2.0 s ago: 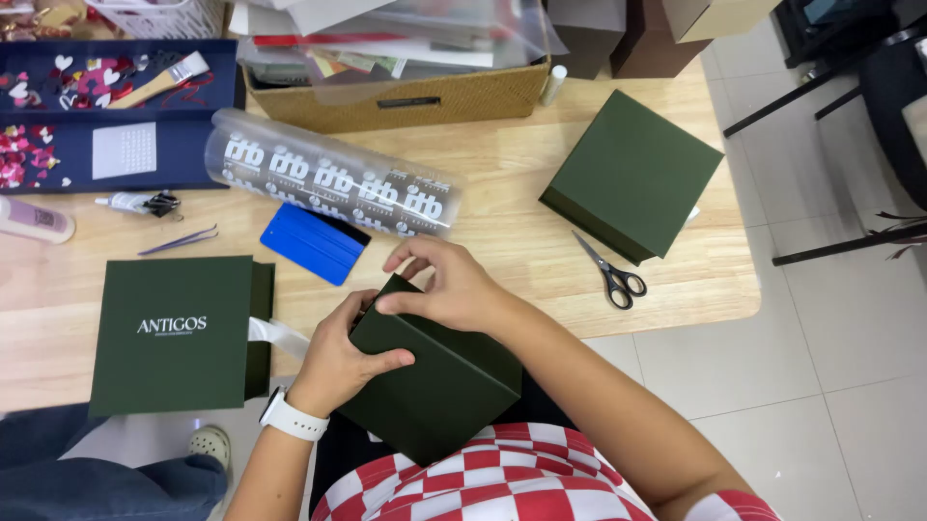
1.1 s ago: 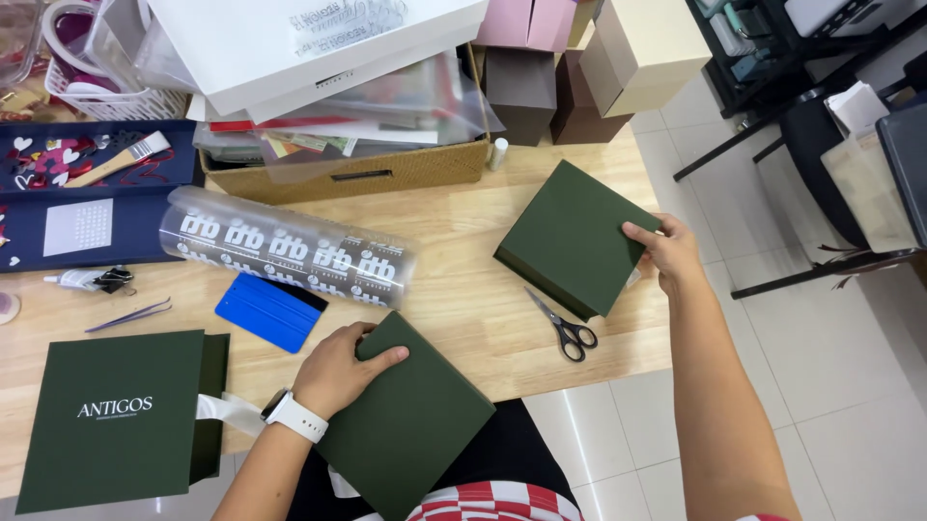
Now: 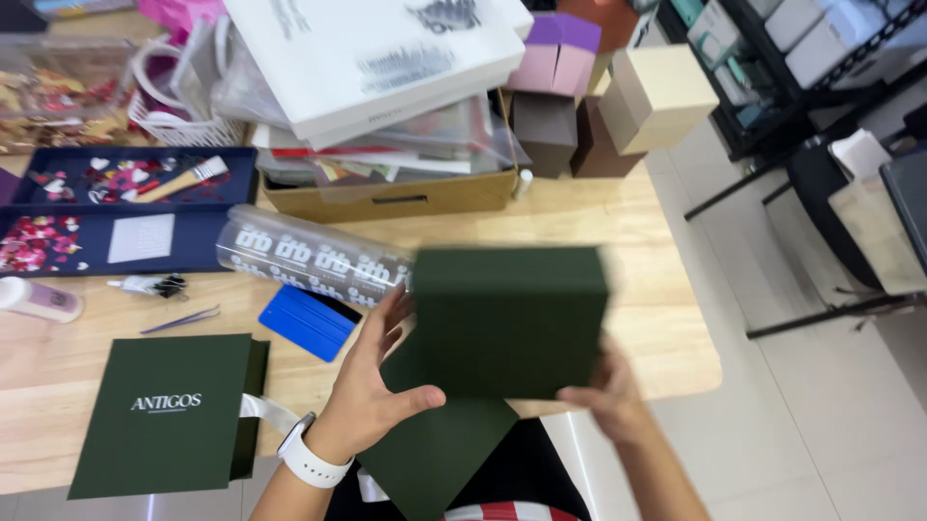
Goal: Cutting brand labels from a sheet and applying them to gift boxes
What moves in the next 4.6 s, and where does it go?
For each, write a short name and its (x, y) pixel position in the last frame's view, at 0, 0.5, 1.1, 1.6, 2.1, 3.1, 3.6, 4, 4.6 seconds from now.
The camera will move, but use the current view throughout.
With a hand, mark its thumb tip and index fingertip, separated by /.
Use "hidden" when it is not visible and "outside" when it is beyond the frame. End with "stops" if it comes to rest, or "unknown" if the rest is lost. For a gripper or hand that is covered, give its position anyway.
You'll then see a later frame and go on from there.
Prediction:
plain dark green gift box: (435, 446) (435, 446) (435, 446) (435, 446) (435, 446) (379, 416) (386, 408) (476, 300) (580, 260)
plain dark green gift box: (507, 321) (405, 345) (419, 348) (412, 352) (418, 356) (455, 407) (466, 419) (582, 311) (644, 224)
rolled clear sheet of white logos: (316, 258) (316, 258) (316, 258) (316, 258) (316, 258) (316, 258) (316, 258) (316, 258) (334, 253)
left hand: (442, 393)/(399, 284) (366, 337)/(303, 282) (317, 344)/(337, 305) (338, 355)/(348, 318) (338, 375)/(351, 340) (327, 448)/(357, 424) (400, 465)/(357, 422) (491, 390)/(432, 319) (405, 260)/(368, 277)
right hand: (559, 398)/(576, 325) (463, 392)/(473, 320) (484, 375)/(473, 351) (472, 379)/(451, 377) (483, 382)/(469, 367) (494, 474)/(527, 394) (503, 457)/(506, 423) (645, 367)/(621, 334) (684, 273)/(685, 277)

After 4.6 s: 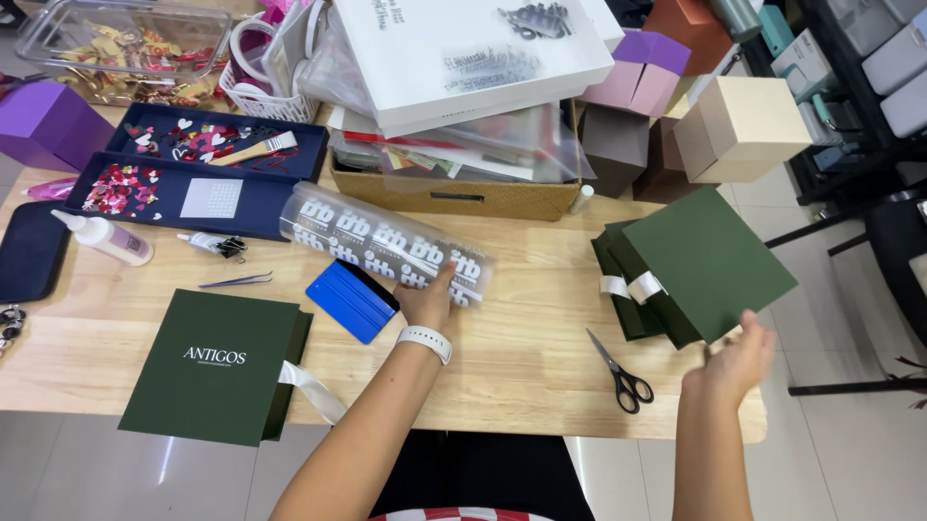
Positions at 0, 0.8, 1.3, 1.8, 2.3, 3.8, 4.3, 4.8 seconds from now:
rolled clear sheet of white logos: (385, 245) (420, 358) (431, 359) (439, 359) (440, 341) (443, 374) (448, 370) (468, 371)
black-handled scissors: (621, 376) (621, 376) (621, 376) (624, 377) (627, 419) (530, 421) (530, 412) (532, 407)
left hand: (451, 262)/(412, 272) (422, 447)/(362, 364) (472, 375)/(458, 366) (483, 350)/(516, 326) (501, 330)/(518, 326) (541, 352)/(530, 358) (543, 347)/(557, 342) (500, 393)/(462, 372)
right hand: (743, 323)/(743, 326) (489, 320)/(487, 324) (510, 347)/(510, 331) (627, 408)/(626, 388) (632, 454)/(638, 425) (527, 444)/(530, 425) (523, 421)/(524, 415) (535, 415)/(523, 422)

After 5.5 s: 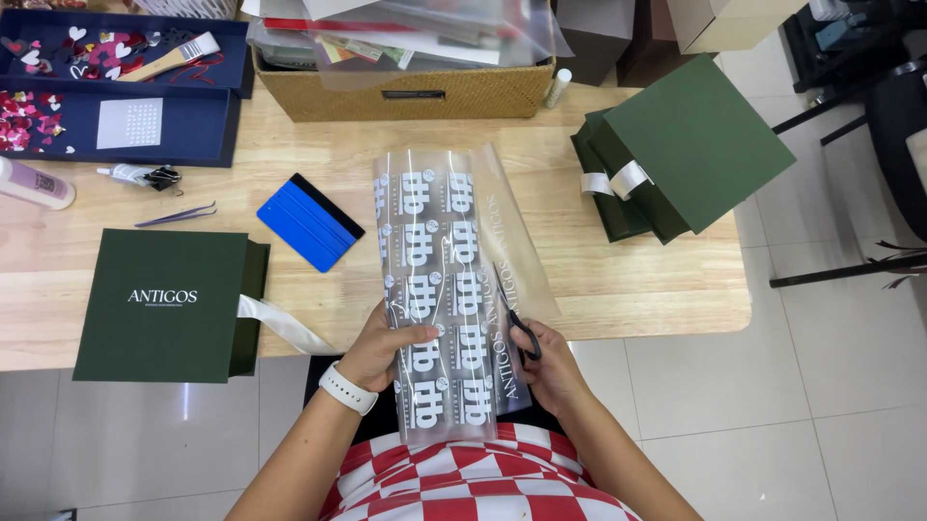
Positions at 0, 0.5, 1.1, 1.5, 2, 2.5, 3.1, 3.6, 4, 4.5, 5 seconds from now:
rolled clear sheet of white logos: (446, 292) (450, 307) (445, 312) (442, 317) (436, 317) (433, 317) (435, 312) (175, 159) (111, 98) stops
black-handled scissors: (516, 317) (519, 308) (512, 296) (514, 275) (513, 250) (509, 238) (510, 239) (493, 255) (489, 261) (636, 291) (554, 273)
clear ANTIGOS label strip: hidden hidden hidden hidden hidden (558, 252) (558, 252) (558, 252) (558, 252) (558, 252) (556, 221)
left hand: (442, 331)/(430, 293) (452, 343)/(447, 306) (453, 348)/(454, 305) (453, 353)/(456, 312) (451, 353)/(454, 311) (439, 353)/(445, 313) (433, 341)/(420, 305) (174, 158)/(136, 147) (350, 168)/(303, 138) (539, 297)/(529, 269) (538, 282)/(523, 258)
right hand: (510, 326)/(513, 337) (513, 317)/(521, 330) (505, 303)/(507, 314) (501, 276)/(506, 291) (505, 249)/(508, 269) (503, 243)/(501, 250) (499, 245)/(505, 257) (478, 270)/(484, 257) (472, 278)/(478, 261) (622, 319)/(643, 295) (555, 304)/(561, 279)

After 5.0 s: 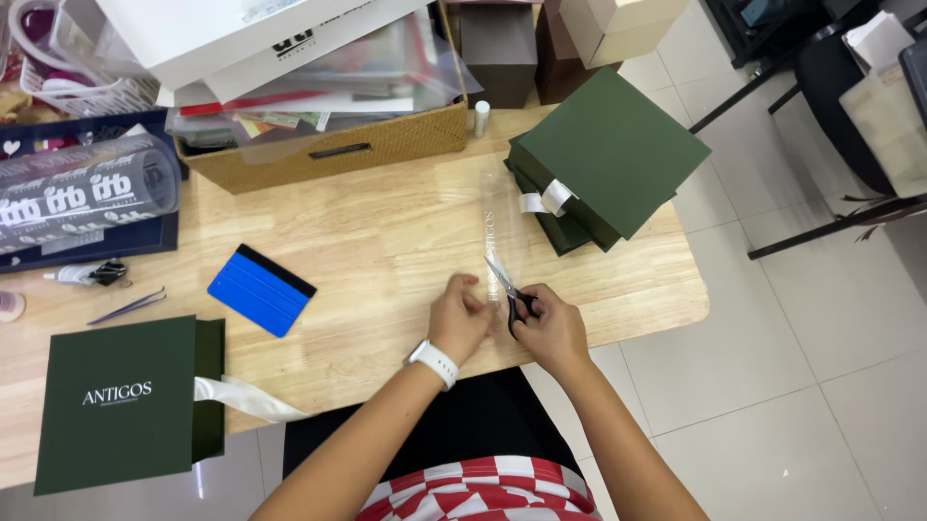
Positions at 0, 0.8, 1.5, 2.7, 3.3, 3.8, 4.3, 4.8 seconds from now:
black-handled scissors: (511, 294) (485, 303) (468, 368) stops
clear ANTIGOS label strip: (497, 246) (385, 286) (352, 268) (353, 265) (374, 277) (376, 285) (398, 299) (395, 304)
left hand: (496, 306)/(479, 284) (424, 324)/(413, 286) (411, 329)/(392, 274) (409, 331)/(392, 272) (426, 344)/(410, 286) (415, 323)/(402, 280) (427, 329)/(416, 286) (422, 317)/(413, 284)
right hand: (517, 324)/(519, 298) (468, 331)/(467, 316) (467, 395)/(448, 370) (473, 397)/(454, 369) (469, 393)/(452, 366) (472, 402)/(456, 372) (474, 396)/(462, 383) (477, 400)/(464, 374)

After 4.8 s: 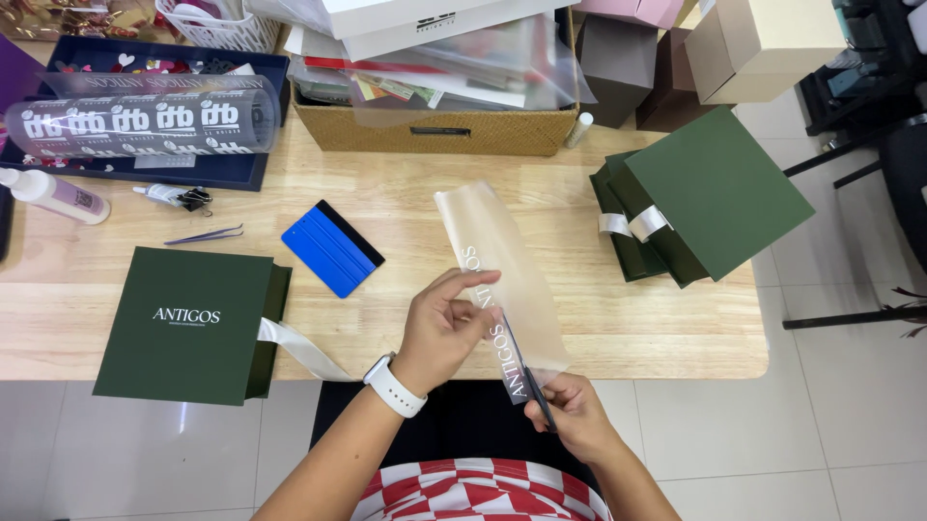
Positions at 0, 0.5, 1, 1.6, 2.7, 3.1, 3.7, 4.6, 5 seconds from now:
black-handled scissors: (527, 372) (529, 369) (530, 371) (529, 365) (526, 361) (521, 356) (555, 444) (520, 370) (521, 369)
clear ANTIGOS label strip: (497, 292) (503, 313) (504, 315) (513, 327) (516, 341) (509, 334) (461, 338) (488, 370) (489, 371)
left hand: (501, 311)/(498, 277) (496, 318)/(501, 284) (499, 320)/(503, 282) (508, 336)/(509, 277) (514, 353)/(497, 257) (496, 313)/(495, 279) (465, 312)/(478, 278) (497, 345)/(511, 305) (499, 345)/(512, 303)
right hand: (525, 404)/(512, 376) (528, 397)/(512, 383) (529, 398)/(511, 371) (528, 392)/(511, 367) (522, 384)/(505, 369) (519, 380)/(503, 361) (589, 479)/(541, 457) (530, 397)/(496, 383) (529, 395)/(498, 381)

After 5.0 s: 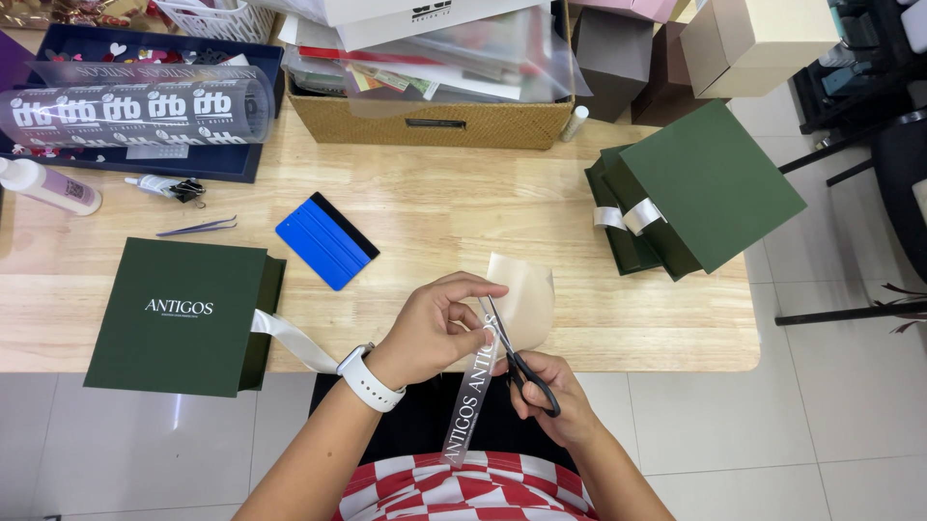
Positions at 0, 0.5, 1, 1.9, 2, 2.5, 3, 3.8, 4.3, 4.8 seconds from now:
black-handled scissors: (517, 360) (521, 355) (519, 360) (533, 370) (532, 368) (529, 377) (548, 357) (504, 291) (575, 282) (556, 313)
clear ANTIGOS label strip: (485, 362) (504, 361) (499, 355) (465, 373) (463, 371) (459, 385) (386, 272) (450, 337) (477, 292) (482, 304)
left hand: (495, 336)/(508, 295) (505, 331)/(505, 273) (502, 322)/(502, 279) (491, 349)/(523, 311) (491, 349)/(522, 312) (487, 361)/(517, 320) (356, 223)/(333, 187) (454, 332)/(472, 271) (457, 322)/(443, 326) (460, 333)/(478, 312)
right hand: (525, 386)/(494, 373) (522, 381)/(502, 374) (519, 386)/(499, 379) (541, 406)/(515, 374) (543, 401)/(514, 375) (538, 406)/(513, 387) (546, 380)/(531, 363) (460, 326)/(479, 305) (526, 292)/(547, 283) (539, 334)/(540, 313)

